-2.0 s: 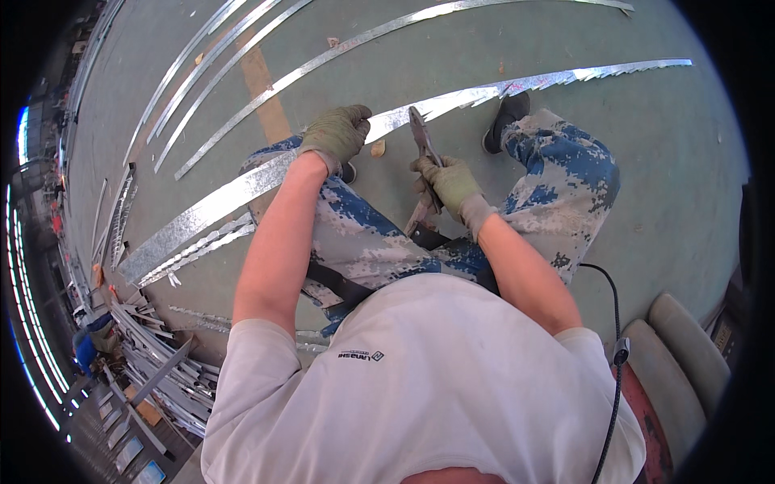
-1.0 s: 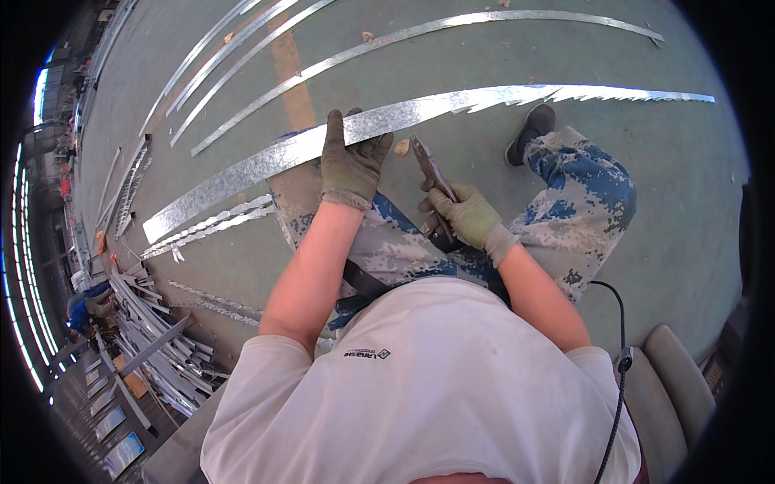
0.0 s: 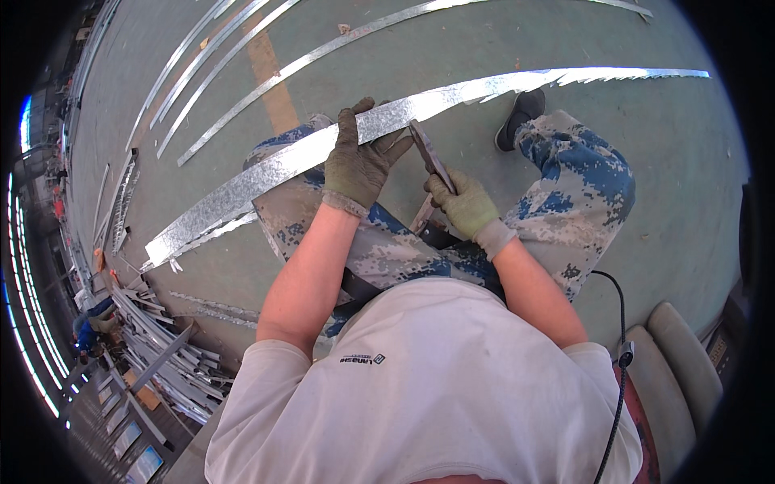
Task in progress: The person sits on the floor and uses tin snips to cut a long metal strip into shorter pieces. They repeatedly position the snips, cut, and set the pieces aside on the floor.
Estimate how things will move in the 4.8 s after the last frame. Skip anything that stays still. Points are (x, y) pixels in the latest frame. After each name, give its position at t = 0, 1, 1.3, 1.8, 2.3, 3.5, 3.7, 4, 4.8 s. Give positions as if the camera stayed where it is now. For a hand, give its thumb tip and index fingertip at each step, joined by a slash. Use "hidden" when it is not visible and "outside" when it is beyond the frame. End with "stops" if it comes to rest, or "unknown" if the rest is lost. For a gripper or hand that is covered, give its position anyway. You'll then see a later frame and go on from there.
metal pliers (snips): (435, 165) (429, 164) (427, 169) (428, 161) (434, 159) (419, 167) (420, 166) (419, 167) (417, 172)
left hand: (342, 112)/(372, 103) (339, 113)/(367, 104) (338, 114)/(364, 105) (336, 116)/(361, 106) (317, 114)/(343, 105) (326, 117)/(355, 106) unknown
right hand: (429, 182)/(427, 173) (422, 187)/(425, 201) (421, 191)/(424, 206) (435, 182)/(420, 204) (438, 170)/(412, 191) (413, 184)/(414, 195) (410, 183)/(412, 196) (410, 184)/(413, 195) (413, 192)/(401, 205)

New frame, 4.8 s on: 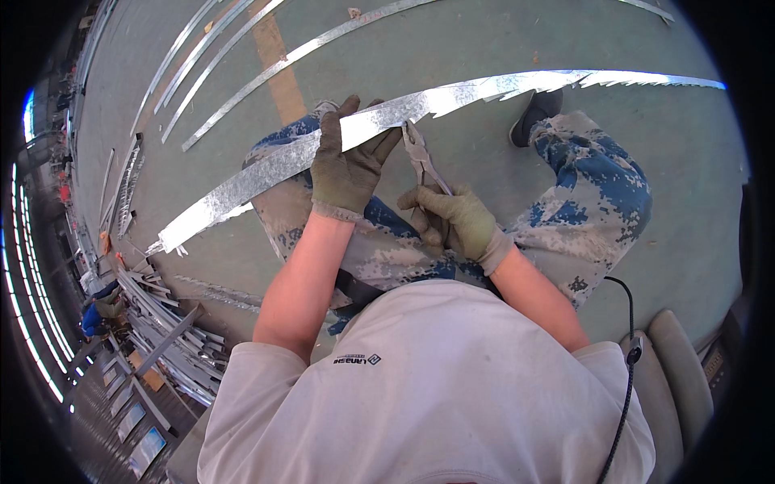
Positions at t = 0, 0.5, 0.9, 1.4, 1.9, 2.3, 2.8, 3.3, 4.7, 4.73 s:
galvanized metal strip with serrated edge: (432, 102) (431, 96) (430, 97) (433, 98) (436, 101) (466, 94) (485, 84) (467, 90) (478, 86) (477, 87)
metal pliers (snips): (425, 171) (425, 168) (346, 204) (413, 156) (461, 143) (458, 153) (450, 151) (449, 159) (440, 158) (439, 158)
left hand: (325, 116)/(356, 103) (329, 108)/(359, 97) (339, 105)/(367, 93) (344, 106)/(373, 95) (355, 107)/(374, 99) (314, 121)/(333, 110) (358, 96)/(382, 87) (369, 97)/(394, 90) (353, 98)/(393, 94) (351, 98)/(391, 95)
right hand: (420, 192)/(407, 204) (425, 186)/(400, 197) (373, 229)/(367, 200) (407, 181)/(410, 188) (451, 162)/(442, 170) (443, 165)/(432, 169) (443, 162)/(430, 166) (445, 175)/(443, 179) (435, 178)/(431, 193) (434, 180)/(430, 195)

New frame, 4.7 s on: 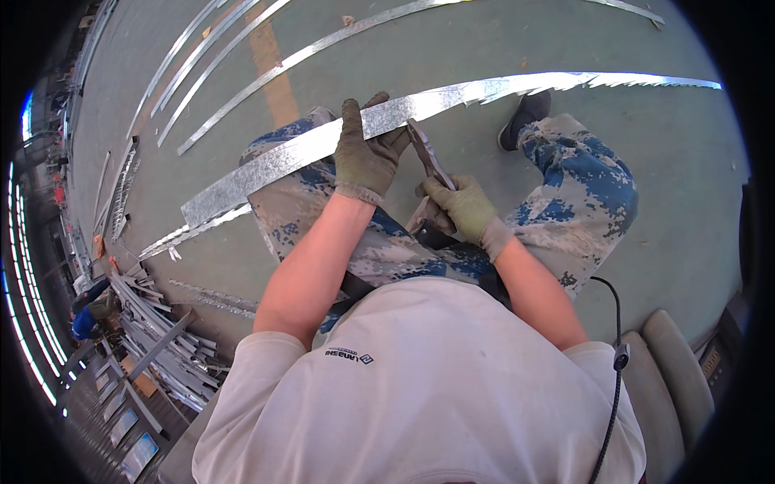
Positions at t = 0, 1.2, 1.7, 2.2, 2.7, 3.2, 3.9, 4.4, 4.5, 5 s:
metal pliers (snips): (430, 161) (445, 148) (437, 168) (421, 158) (423, 155) (424, 155) (423, 163) (440, 158) (446, 152) (460, 142)
left hand: (346, 102)/(384, 100) (328, 101)/(358, 96) (326, 103)/(361, 96) (325, 104)/(361, 96) (328, 106)/(361, 98) (329, 107)/(361, 100) (319, 112)/(352, 104) (332, 105)/(364, 99) (334, 104)/(366, 98) (347, 97)/(375, 90)
right hand: (425, 182)/(421, 197) (453, 163)/(426, 173) (428, 189)/(423, 191) (417, 181)/(413, 180) (416, 173)/(413, 177) (417, 175)/(414, 187) (429, 183)/(399, 191) (435, 182)/(435, 172) (444, 177)/(454, 160) (477, 182)/(483, 147)

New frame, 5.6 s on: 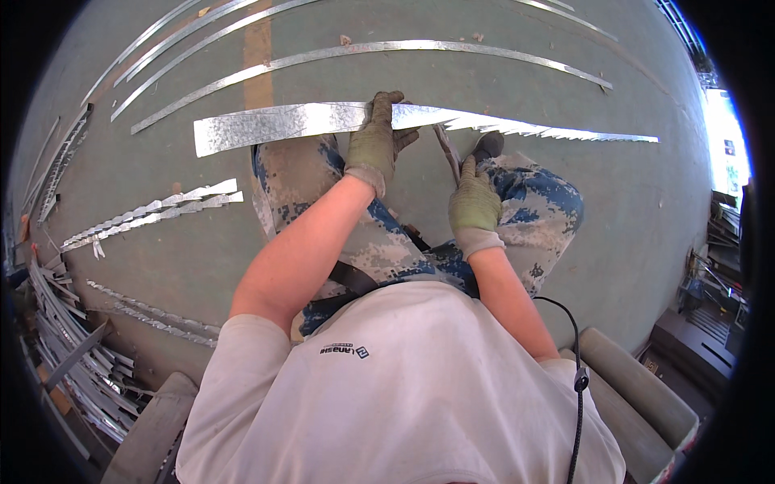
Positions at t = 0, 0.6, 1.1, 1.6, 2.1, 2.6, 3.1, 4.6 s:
galvanized metal strip with serrated edge: (478, 121) (478, 122) (481, 123) (472, 127) (480, 120) (485, 125) (496, 129) (588, 143)
metal pliers (snips): (452, 157) (442, 157) (439, 160) (438, 166) (459, 152) (466, 150) (461, 154) hidden
left hand: (383, 92)/(400, 94) (388, 95)/(400, 96) (382, 96)/(395, 96) (383, 111)/(392, 106) (371, 96)/(386, 93) (390, 102)/(403, 99) (396, 105)/(400, 99) (357, 105)/(375, 103)
right hand: (464, 187)/(474, 159) (443, 193)/(461, 168) (429, 192)/(430, 179) (431, 188)/(433, 170) (460, 172)/(464, 155) (468, 167)/(469, 163) (460, 181)/(454, 171) (301, 373)/(205, 356)

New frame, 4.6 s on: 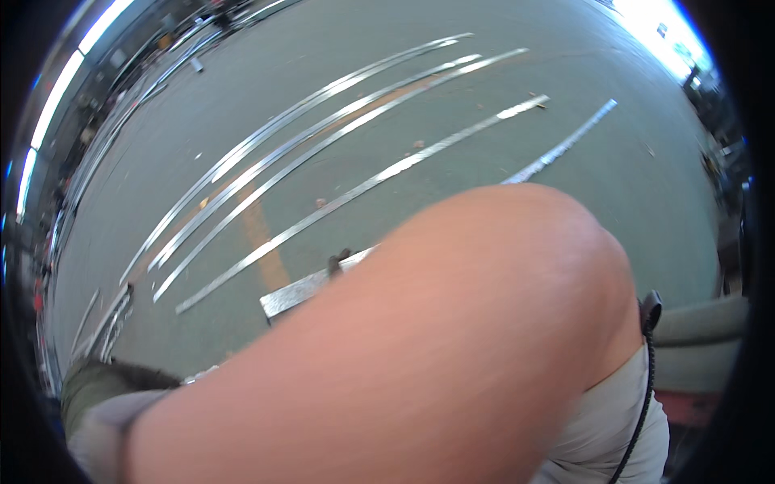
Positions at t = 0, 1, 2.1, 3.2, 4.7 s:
galvanized metal strip with serrated edge: (521, 177) (421, 223) (421, 225) (414, 227) (427, 224)
metal pliers (snips): hidden (398, 302) (387, 290) (385, 292) (422, 269)
left hand: (332, 262)/(346, 254) (314, 255)/(342, 248) (315, 261)/(340, 253) (310, 263)/(333, 256) (326, 257)/(348, 249)
right hand: (272, 411)/(232, 411) (393, 311)/(394, 322) (385, 300)/(387, 311) (383, 306)/(382, 320) (413, 281)/(413, 289)

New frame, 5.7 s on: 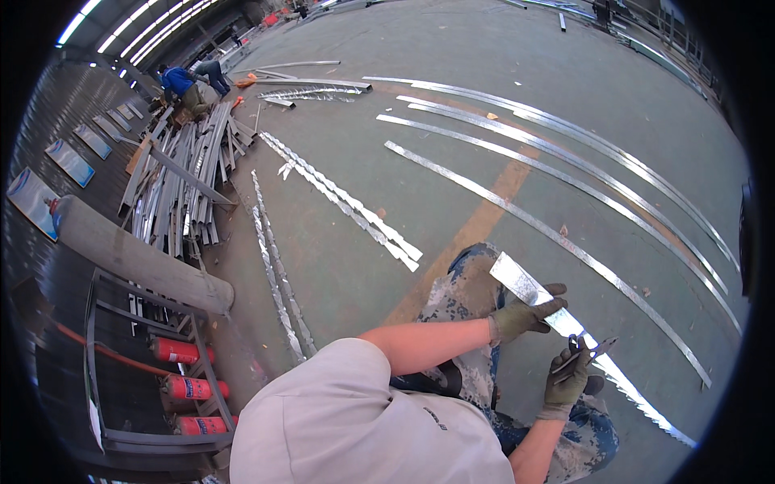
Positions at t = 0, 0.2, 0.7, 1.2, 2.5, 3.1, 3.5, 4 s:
metal pliers (snips): (584, 357) (585, 353) (588, 345) (579, 356) (531, 346) stops
left hand: (558, 304)/(563, 290) (543, 279)/(555, 285) (539, 269)/(554, 285) (534, 271)/(545, 279) (529, 262)/(540, 273) stops
right hand: (589, 351)/(581, 338) (587, 348)/(578, 337) (590, 336)/(582, 330) (565, 353)/(558, 346) (522, 351)/(512, 349) (520, 350)/(508, 354) stops

